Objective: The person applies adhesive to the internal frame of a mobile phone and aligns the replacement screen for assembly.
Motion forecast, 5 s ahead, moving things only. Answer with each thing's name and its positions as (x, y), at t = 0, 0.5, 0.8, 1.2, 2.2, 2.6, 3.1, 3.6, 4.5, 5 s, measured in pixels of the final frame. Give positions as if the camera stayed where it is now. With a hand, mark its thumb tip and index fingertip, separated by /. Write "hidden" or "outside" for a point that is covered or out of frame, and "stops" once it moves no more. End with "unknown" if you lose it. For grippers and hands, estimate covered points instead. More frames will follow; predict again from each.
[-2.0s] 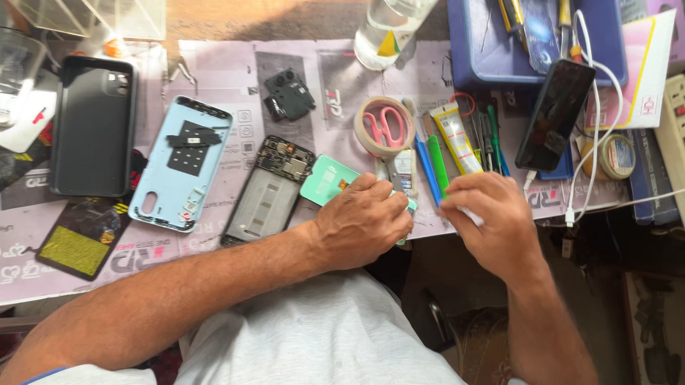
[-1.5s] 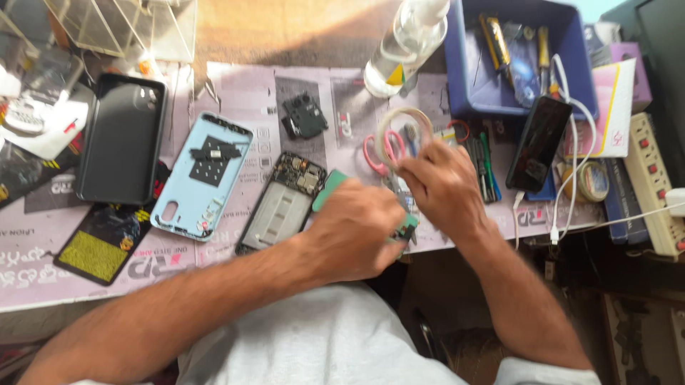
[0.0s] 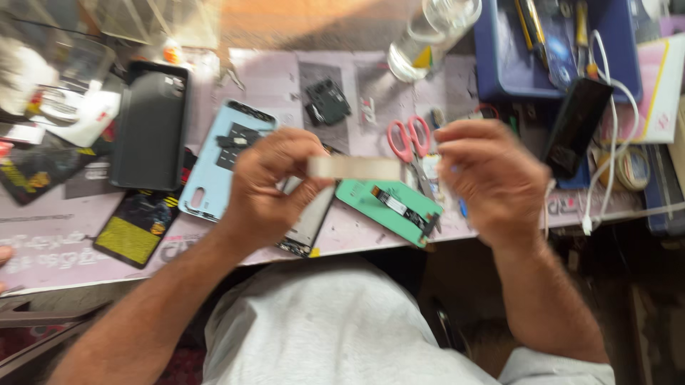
roll of beige tape: (355, 168) (442, 132) (452, 134) (457, 136) stops
replacement screen with green back: (390, 209) (390, 209) (400, 195) (441, 180) (408, 194) (404, 193) (407, 164) (407, 121) (415, 161) (408, 171)
black phone internal frame: (307, 217) (307, 217) (307, 217) (307, 217) (307, 217) (307, 217) (307, 217) (307, 217) (315, 198) (319, 188)
left hand: (331, 176)/(326, 159) (430, 128)/(412, 133) (442, 120)/(416, 92) (480, 187)/(468, 125) (371, 193)/(366, 174) (348, 196)/(342, 165) (395, 212)/(375, 173) (401, 179)/(375, 142) (388, 194)/(344, 143) (342, 220)/(293, 158)
right hand: (446, 168)/(455, 153) (431, 226)/(442, 207) (401, 232)/(415, 188) (505, 175)/(438, 167) (396, 223)/(413, 180) (408, 225)/(418, 174) (451, 167)/(404, 150) (419, 132)/(404, 116) (417, 186)/(410, 166) (433, 192)/(421, 171)

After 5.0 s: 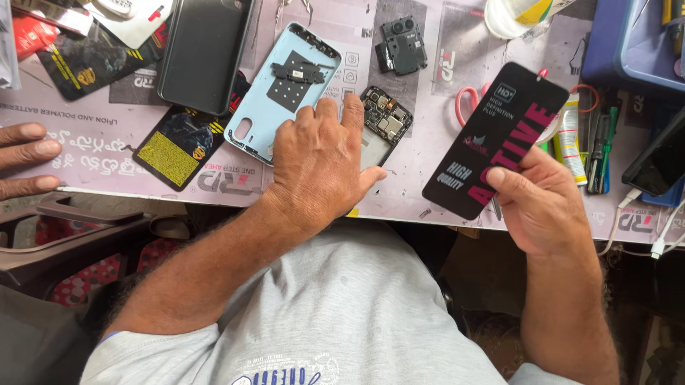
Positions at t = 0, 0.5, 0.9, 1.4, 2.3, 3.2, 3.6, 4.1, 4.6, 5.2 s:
replacement screen with green back: (496, 140) (501, 145) (499, 164) (490, 158) (398, 117) (393, 139) (399, 133) (459, 139) (446, 153) (443, 168)
black phone internal frame: (377, 137) (384, 139) (394, 142) (382, 112) (335, 69) (353, 86) (341, 73) (342, 69) (373, 85) (368, 89)
left hand: (385, 179)/(346, 97) (382, 177)/(355, 101) (382, 158)/(400, 114) (360, 116)/(402, 116) (343, 119)/(312, 71) (340, 114)/(353, 87) (319, 88)/(362, 89) (312, 91)/(364, 71) (350, 107)/(389, 79) (356, 129)/(386, 77)
right hand: (498, 171)/(489, 144) (497, 178)/(488, 151) (514, 193)/(491, 158) (507, 187)/(491, 148) (429, 163)/(428, 130) (402, 186)/(417, 143) (423, 174)/(431, 139) (486, 159)/(484, 121) (497, 218)/(414, 138) (443, 214)/(443, 123)

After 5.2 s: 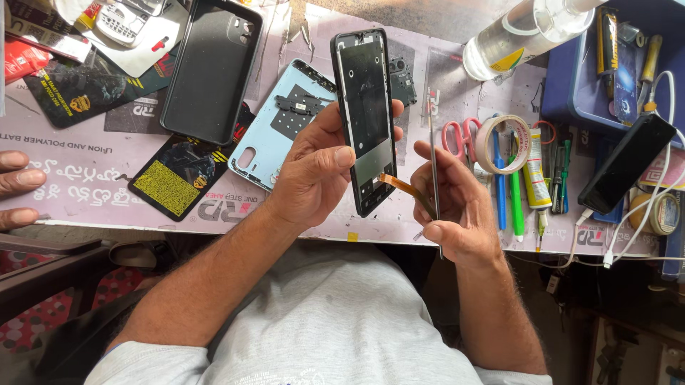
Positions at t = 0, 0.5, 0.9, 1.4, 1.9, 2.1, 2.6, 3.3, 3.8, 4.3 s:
replacement screen with green back: (436, 195) (423, 163) (424, 142) (422, 139) (420, 142) (420, 137) (416, 139) (415, 145) (453, 149) (438, 166)
black phone internal frame: (365, 121) (382, 127) (388, 129) (389, 136) (387, 138) (387, 138) (390, 139) (374, 131) (342, 122) (309, 111)
left hand: (350, 155)/(375, 106) (379, 175)/(383, 124) (398, 184)/(396, 121) (402, 192)/(399, 125) (400, 189)/(394, 128) (403, 189)/(393, 124) (406, 194)/(393, 124) (390, 184)/(380, 123) (351, 171)/(344, 108) (300, 148)/(300, 95)
right hand: (429, 233)/(422, 146) (429, 207)/(411, 133) (435, 190)/(407, 126) (424, 186)/(403, 117) (422, 184)/(405, 115) (425, 184)/(403, 115) (419, 191)/(402, 118) (412, 204)/(412, 119) (450, 205)/(433, 120) (483, 175)/(423, 129)

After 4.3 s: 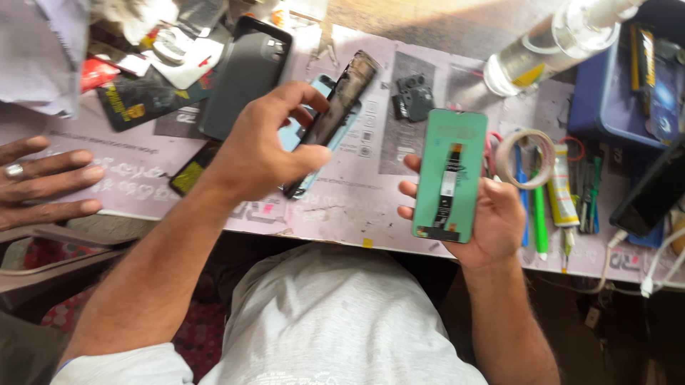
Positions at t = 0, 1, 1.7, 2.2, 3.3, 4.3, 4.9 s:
replacement screen with green back: (449, 175) (444, 176) (445, 135) stops
black phone internal frame: (332, 123) (368, 174) (376, 176) (379, 176) (381, 165) (393, 163) (392, 178)
yellow T7000 glue tube: (562, 187) (562, 187) (562, 187) (562, 187) (626, 215) (476, 207) (481, 205)
left hand: (323, 154)/(325, 110) (364, 173)/(375, 168) (356, 169)/(356, 148) (358, 171)/(363, 147) (383, 220)/(367, 169) (393, 208)/(371, 151) (388, 222)/(369, 161)
right hand: (492, 182)/(436, 142) (456, 199)/(450, 168) (456, 144)/(486, 108) (470, 161)/(489, 137) (631, 251)/(607, 230) (472, 213)/(458, 188) (476, 214)/(462, 194)

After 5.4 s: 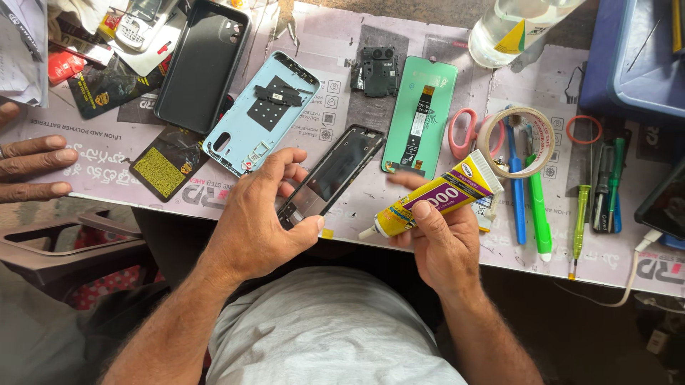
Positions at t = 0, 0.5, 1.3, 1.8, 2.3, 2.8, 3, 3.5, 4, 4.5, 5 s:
black phone internal frame: (331, 178) (306, 187) (269, 218) (271, 214) (259, 223) (284, 207) (292, 200) (291, 213) (323, 209) (332, 207) (323, 215)
yellow T7000 glue tube: (437, 198) (416, 199) (385, 199) (386, 197) (362, 228) (443, 243) (424, 210) (423, 192) stops
green utility knife: (539, 211) (539, 211) (539, 211) (539, 211) (539, 211) (539, 211) (539, 211) (539, 211) (539, 211) (539, 211) (585, 231)
left hand: (317, 223)/(299, 157) (289, 233)/(289, 168) (232, 260)/(283, 204) (237, 258)/(282, 202) (234, 250)/(285, 205) (251, 237)/(289, 193) (262, 227)/(297, 192) (275, 229)/(304, 202) (303, 215)/(315, 173) (311, 210)/(339, 196) (327, 213)/(335, 197)
right hand: (424, 207)/(415, 192) (405, 214)/(412, 186) (372, 204)/(386, 182) (372, 202)/(386, 180) (352, 235)/(374, 187) (431, 248)/(468, 209) (411, 219)/(449, 183) (358, 220)/(355, 177) (368, 229)/(373, 215) (536, 219)/(553, 207) (577, 253)/(604, 254)

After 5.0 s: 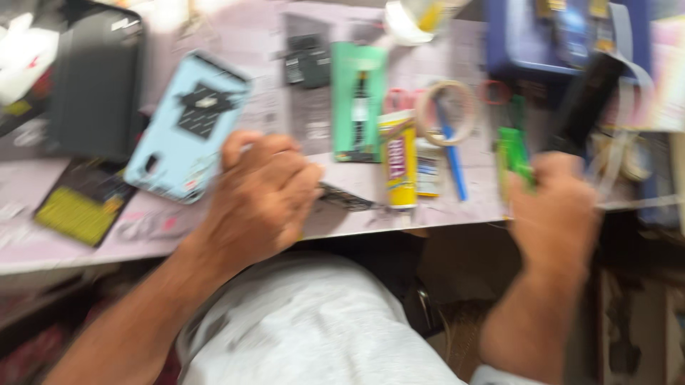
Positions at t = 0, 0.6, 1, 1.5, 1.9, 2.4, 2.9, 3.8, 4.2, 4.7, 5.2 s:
black phone internal frame: (319, 190) (310, 189) (305, 186) (310, 184) (313, 183) (330, 181) (337, 194) (337, 194) (337, 194) (337, 194) (326, 194)
green utility knife: (518, 156) (449, 221) (500, 261) (451, 238) (453, 236) (467, 210) (463, 208) (449, 214) (456, 207) (452, 213) (461, 213)
left hand: (312, 190)/(319, 171) (334, 200)/(332, 181) (337, 202)/(331, 185) (335, 202)/(332, 179) (336, 202)/(332, 180) (334, 188)/(327, 175) (369, 174)/(361, 169) (361, 162)/(349, 166) (357, 218)/(351, 223) (318, 249)/(327, 253) (306, 192)/(334, 151)
right hand: (516, 175)/(535, 171) (448, 241)/(449, 204) (529, 270)/(467, 227) (428, 237)/(429, 212) (425, 235)/(430, 213) (454, 215)/(448, 193) (449, 211)/(446, 187) (421, 204)/(422, 178) (430, 199)/(432, 175) (417, 200)/(421, 180) (424, 204)/(431, 185)

